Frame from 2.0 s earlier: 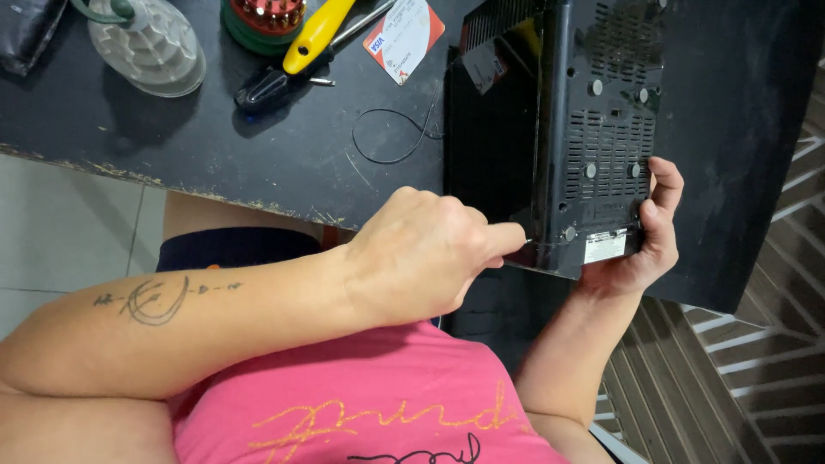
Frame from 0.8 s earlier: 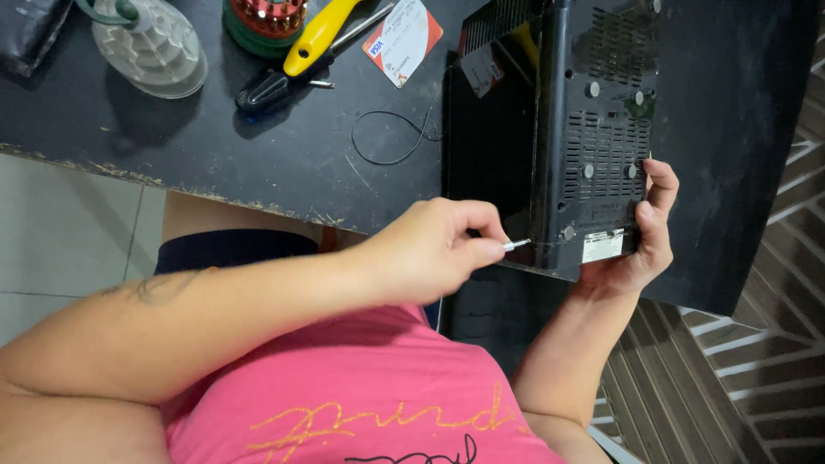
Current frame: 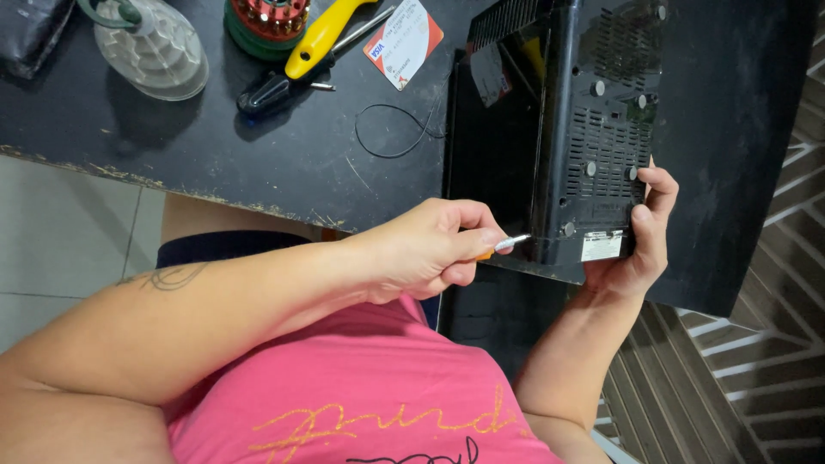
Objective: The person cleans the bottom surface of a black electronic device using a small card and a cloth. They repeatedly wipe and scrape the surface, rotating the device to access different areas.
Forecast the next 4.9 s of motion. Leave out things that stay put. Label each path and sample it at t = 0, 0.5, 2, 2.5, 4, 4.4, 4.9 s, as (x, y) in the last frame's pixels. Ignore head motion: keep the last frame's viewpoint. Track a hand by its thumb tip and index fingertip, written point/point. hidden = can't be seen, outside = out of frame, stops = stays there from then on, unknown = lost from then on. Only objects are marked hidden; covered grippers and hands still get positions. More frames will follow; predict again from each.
small orange screwdriver: (491, 251) (503, 239) (505, 238) (491, 253) (499, 229) stops
left hand: (501, 237)/(502, 253) (491, 251)/(495, 241) (495, 249)/(503, 236) (498, 234)/(505, 256) (483, 232)/(515, 218) (496, 227)/(523, 219) (490, 224)/(515, 216)
right hand: (639, 211)/(643, 179) (638, 211)/(641, 179) (638, 208)/(646, 177) (642, 210)/(647, 179) (641, 207)/(647, 176) (637, 208)/(648, 163) (629, 199)/(649, 141)

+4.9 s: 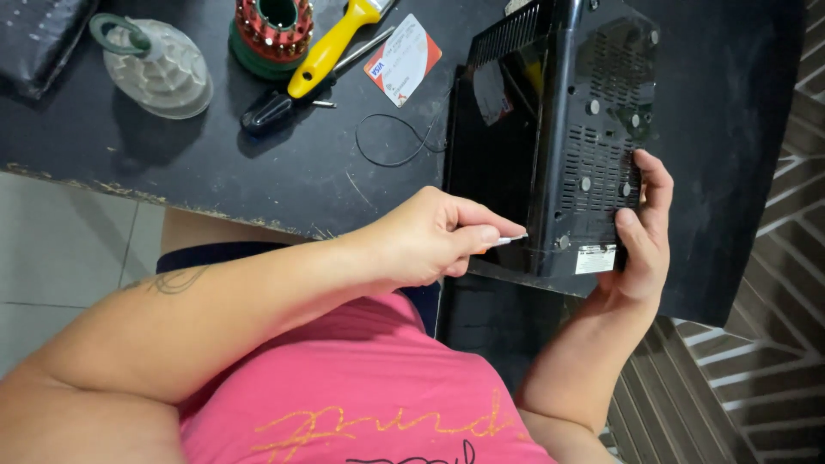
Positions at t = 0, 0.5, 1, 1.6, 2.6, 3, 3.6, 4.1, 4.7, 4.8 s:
small orange screwdriver: (499, 241) (491, 239) (482, 238) (355, 115) hidden hidden (321, 135) stops
white and red Visa card: (402, 61) (402, 61) (402, 61) (402, 61) (438, 64) (508, 11) (499, 88) (500, 87) (490, 124) (489, 131)
left hand: (488, 237)/(512, 230) (489, 246)/(527, 232) (467, 236)/(495, 226) (346, 131)/(367, 107) (432, 31)/(441, 8) outside (521, 71)/(499, 63) (530, 78)/(515, 77) (524, 113)/(510, 114) (523, 122)/(511, 122)
right hand: (623, 214)/(641, 156) (621, 212)/(637, 158) (620, 213)/(637, 163) (627, 213)/(640, 164) (621, 215)/(633, 165) (621, 213)/(635, 165) (593, 206)/(643, 115) (593, 204)/(646, 114) stops

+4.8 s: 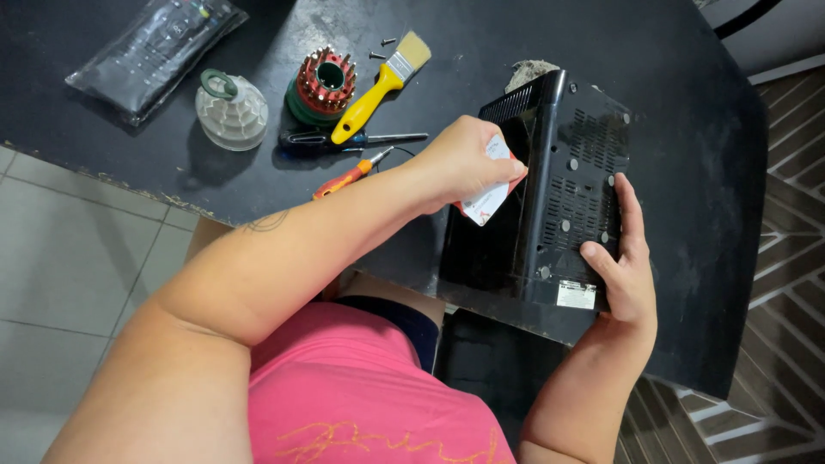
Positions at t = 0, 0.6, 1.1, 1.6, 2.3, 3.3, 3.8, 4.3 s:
black electronic device: (543, 193) (543, 193) (543, 192) (543, 187) (553, 188) (606, 209) (602, 209) (564, 196)
white and red Visa card: (491, 182) (486, 210) (479, 229) (480, 237) (476, 265) (552, 276) (536, 257) hidden
left hand: (519, 177)/(509, 177) (517, 202)/(505, 200) (509, 225)/(499, 224) (513, 220)/(500, 229) (504, 256)/(489, 246) (560, 279)/(540, 285) (554, 271)/(551, 276) (432, 186)/(433, 168)
right hand: (574, 247)/(619, 177) (580, 244)/(623, 177) (582, 244)/(623, 176) (583, 244)/(624, 176) (627, 251)/(631, 207) (605, 313)/(630, 262) (598, 307)/(625, 267) (569, 299)/(591, 289)

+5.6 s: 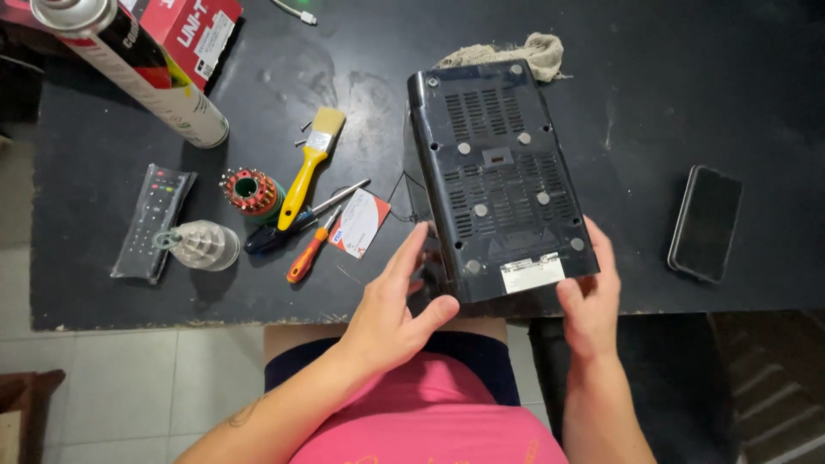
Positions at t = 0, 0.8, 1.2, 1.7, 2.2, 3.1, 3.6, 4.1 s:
black electronic device: (498, 180) (500, 179) (488, 171) (463, 173) (472, 165) (491, 175) (490, 197) (498, 196)
left hand: (458, 301)/(422, 226) (411, 96)/(406, 82) (389, 107)/(413, 94) (377, 145)/(392, 126) (384, 167)/(393, 140) (396, 185)/(397, 152) (396, 209)/(388, 184) (385, 211)/(386, 192)
right hand: (553, 280)/(578, 220) (589, 270)/(579, 230) (597, 269)/(592, 211) (577, 228)/(566, 174) (609, 178)/(579, 147) (631, 185)/(600, 157) (612, 247)/(591, 197) (597, 253)/(565, 222)

